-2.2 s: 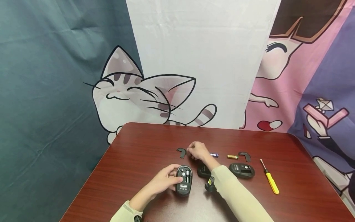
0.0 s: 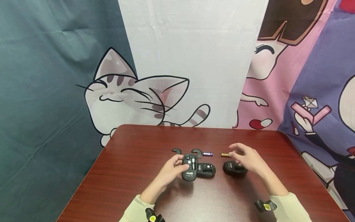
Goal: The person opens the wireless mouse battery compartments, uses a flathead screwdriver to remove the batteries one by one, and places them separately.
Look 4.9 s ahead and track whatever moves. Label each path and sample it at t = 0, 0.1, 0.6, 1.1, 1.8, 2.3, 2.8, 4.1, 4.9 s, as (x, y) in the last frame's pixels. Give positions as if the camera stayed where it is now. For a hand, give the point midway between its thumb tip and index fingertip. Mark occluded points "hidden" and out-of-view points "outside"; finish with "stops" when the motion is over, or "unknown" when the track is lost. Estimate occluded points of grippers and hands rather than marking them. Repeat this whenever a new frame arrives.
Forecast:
yellow-handled flathead screwdriver: (261, 175) (261, 175) (261, 175) (261, 175) (260, 173) (261, 174) (262, 173) (265, 168) (270, 155)
right hand: (230, 153) (232, 154) (244, 157) (253, 162) (262, 169) (265, 173) (263, 177) (269, 173) (276, 155)

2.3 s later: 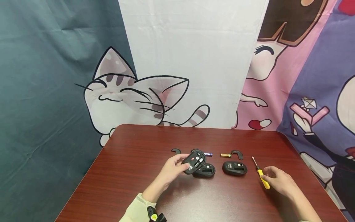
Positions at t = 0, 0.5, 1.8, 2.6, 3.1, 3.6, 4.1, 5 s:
black wireless mouse: (194, 163) (195, 163) (194, 164) (194, 163) (195, 163) (200, 165) (202, 166) (205, 166)
yellow-handled flathead screwdriver: (261, 174) (262, 174) (265, 168) (271, 156) (270, 154) (265, 156) (256, 164) (241, 167)
black and silver battery: (199, 163) (199, 167) (199, 167) (199, 167) (200, 167) (205, 169) (207, 170) (210, 170)
left hand: (190, 162) (191, 160) (190, 161) (191, 161) (191, 161) (196, 162) (197, 163) (200, 163)
right hand: (264, 174) (263, 177) (268, 174) (275, 156) (272, 152) (264, 153) (255, 158) (238, 165)

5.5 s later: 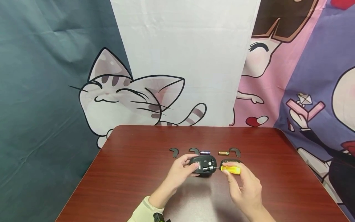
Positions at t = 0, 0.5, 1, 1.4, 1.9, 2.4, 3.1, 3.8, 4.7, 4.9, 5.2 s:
yellow-handled flathead screwdriver: (226, 169) (221, 175) (232, 167) (237, 165) (237, 164) (238, 163) (238, 161) (240, 159) (241, 158) (241, 158) (239, 160)
right hand: (226, 168) (219, 173) (235, 167) (242, 164) (244, 162) (245, 161) (246, 159) (248, 157) (248, 156) (247, 158) (242, 163)

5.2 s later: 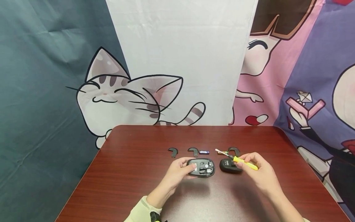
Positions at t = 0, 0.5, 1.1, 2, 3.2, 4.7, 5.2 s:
yellow-handled flathead screwdriver: (237, 160) (248, 163) (254, 167) (258, 170) (259, 175) (260, 177) (258, 171)
right hand: (241, 163) (242, 161) (254, 163) (260, 171) (260, 174) (259, 168) (253, 166)

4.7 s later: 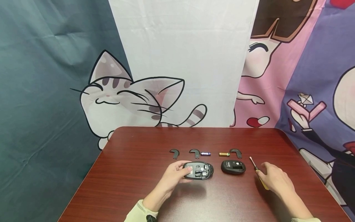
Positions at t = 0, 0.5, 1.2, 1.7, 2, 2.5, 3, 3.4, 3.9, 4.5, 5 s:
right hand: (260, 169) (254, 167) (241, 168) (233, 169) (230, 170) (223, 172) (218, 174) (215, 176) (211, 177) stops

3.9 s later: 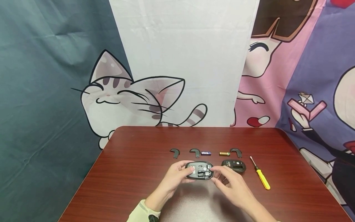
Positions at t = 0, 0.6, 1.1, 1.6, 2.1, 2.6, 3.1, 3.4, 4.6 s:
black wireless mouse: (199, 171) (199, 171) (199, 171) (198, 171) (195, 171) (192, 171) (186, 171) (183, 171) (178, 169)
black and silver battery: (204, 174) (204, 174) (204, 174) (203, 174) (203, 173) (202, 171) (201, 166) (201, 163) (196, 156)
left hand: (195, 168) (195, 168) (195, 167) (194, 167) (191, 168) (187, 168) (182, 168) (180, 167) (174, 166)
right hand: (211, 177) (209, 177) (209, 177) (209, 177) (208, 176) (208, 173) (207, 168) (207, 165) (200, 156)

